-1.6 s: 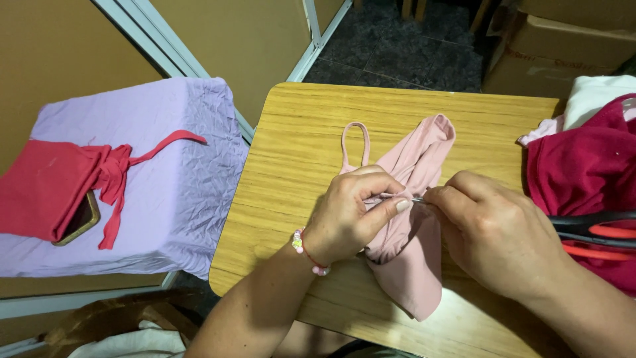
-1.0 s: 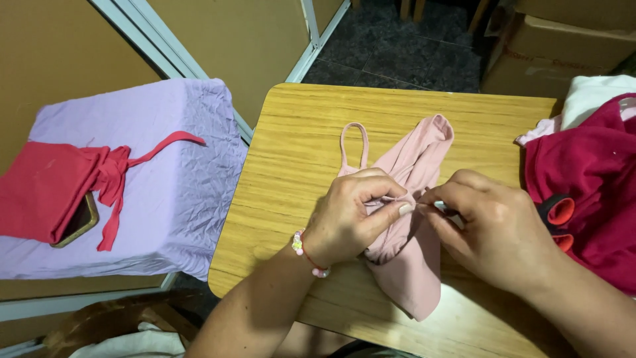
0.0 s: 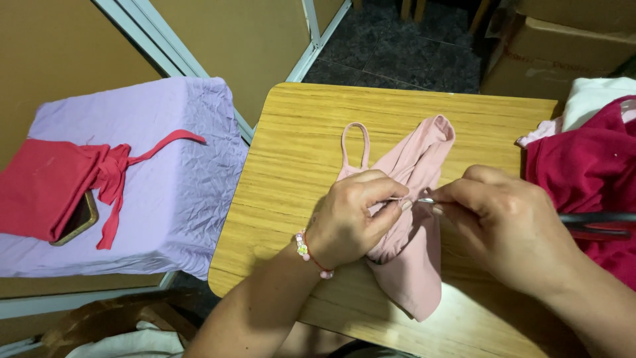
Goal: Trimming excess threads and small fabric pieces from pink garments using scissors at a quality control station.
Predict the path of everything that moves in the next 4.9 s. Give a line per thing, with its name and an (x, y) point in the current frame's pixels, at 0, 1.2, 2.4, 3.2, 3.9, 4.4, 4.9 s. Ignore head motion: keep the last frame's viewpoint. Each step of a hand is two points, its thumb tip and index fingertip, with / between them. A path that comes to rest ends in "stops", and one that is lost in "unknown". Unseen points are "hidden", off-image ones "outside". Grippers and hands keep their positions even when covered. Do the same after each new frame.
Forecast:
scissors with red and black handles: (542, 217) (536, 222) (551, 214) (552, 220) (522, 212) (546, 203) (522, 182)
left hand: (401, 203)/(408, 198) (399, 204)/(410, 199) (401, 201)/(408, 199) (407, 202)/(410, 202) (412, 209)/(412, 208) (407, 207)/(411, 203) (365, 197)/(393, 196)
right hand: (441, 210)/(438, 198) (435, 210)/(435, 201) (441, 193)/(442, 182) (443, 197)/(443, 134) (425, 212)/(423, 199) (438, 190)/(454, 190) (482, 186)/(481, 191)

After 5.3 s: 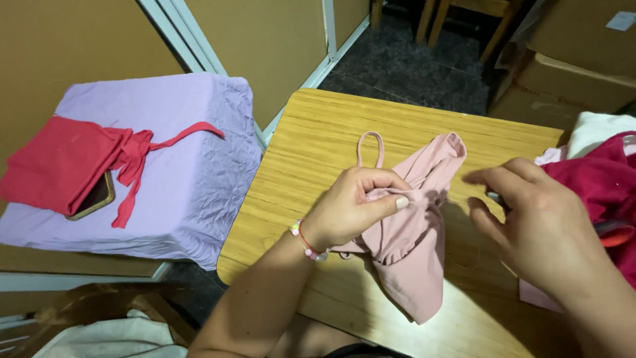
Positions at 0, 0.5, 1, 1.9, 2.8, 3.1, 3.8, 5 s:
scissors with red and black handles: (561, 219) (487, 224) (519, 225) (520, 210) (526, 204) (519, 215) (497, 214) (495, 214)
left hand: (408, 201)/(416, 200) (405, 207)/(415, 206) (405, 230)/(407, 240) (409, 241)/(405, 253) (418, 247)/(407, 260) stops
right hand: (473, 207)/(469, 183) (444, 223)/(452, 219) (462, 216)/(438, 206) (477, 194)/(474, 190) (454, 218)/(459, 216) (465, 205)/(464, 197) (440, 240)/(432, 230) (439, 241)/(438, 236)

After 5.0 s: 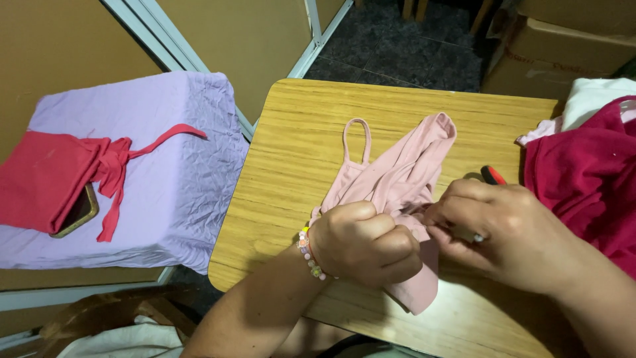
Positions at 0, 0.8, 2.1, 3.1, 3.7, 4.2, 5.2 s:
light pink strappy garment: (403, 210) (404, 210) (414, 221) stops
scissors with red and black handles: (487, 201) (490, 201) (480, 201) (476, 211) (476, 215) (494, 200) (515, 214)
left hand: (404, 242)/(396, 258) (404, 242)/(395, 258) (418, 215)/(422, 212) (414, 203)/(420, 203) (414, 207)/(417, 205) (404, 190)/(409, 190) (412, 199)/(411, 195)
right hand: (430, 233)/(429, 229) (436, 234)/(426, 224) (443, 203)/(435, 193) (436, 215)/(432, 202) (450, 214)/(436, 199) (446, 201)/(437, 191) (429, 199)/(423, 194)

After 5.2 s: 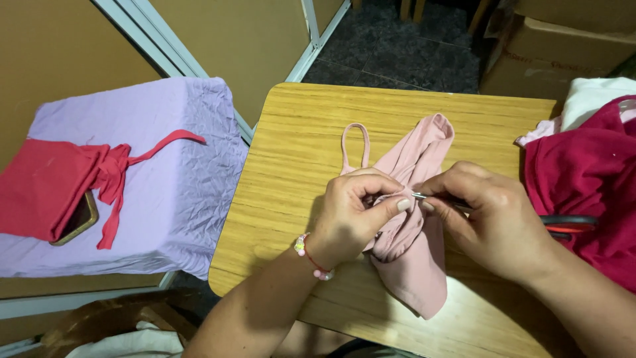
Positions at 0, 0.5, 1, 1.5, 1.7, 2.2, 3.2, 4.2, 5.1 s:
scissors with red and black handles: (512, 216) (507, 220) (477, 217) (499, 205) (529, 208) (528, 210) (521, 210) (505, 208) (487, 206)
right hand: (426, 202)/(420, 196) (422, 206)/(425, 204) (438, 210)/(441, 245) (443, 208)/(451, 214) (436, 210)/(452, 210) (429, 212)/(440, 209) (427, 210)/(438, 211) (421, 227)/(430, 224) (445, 213)/(423, 196)

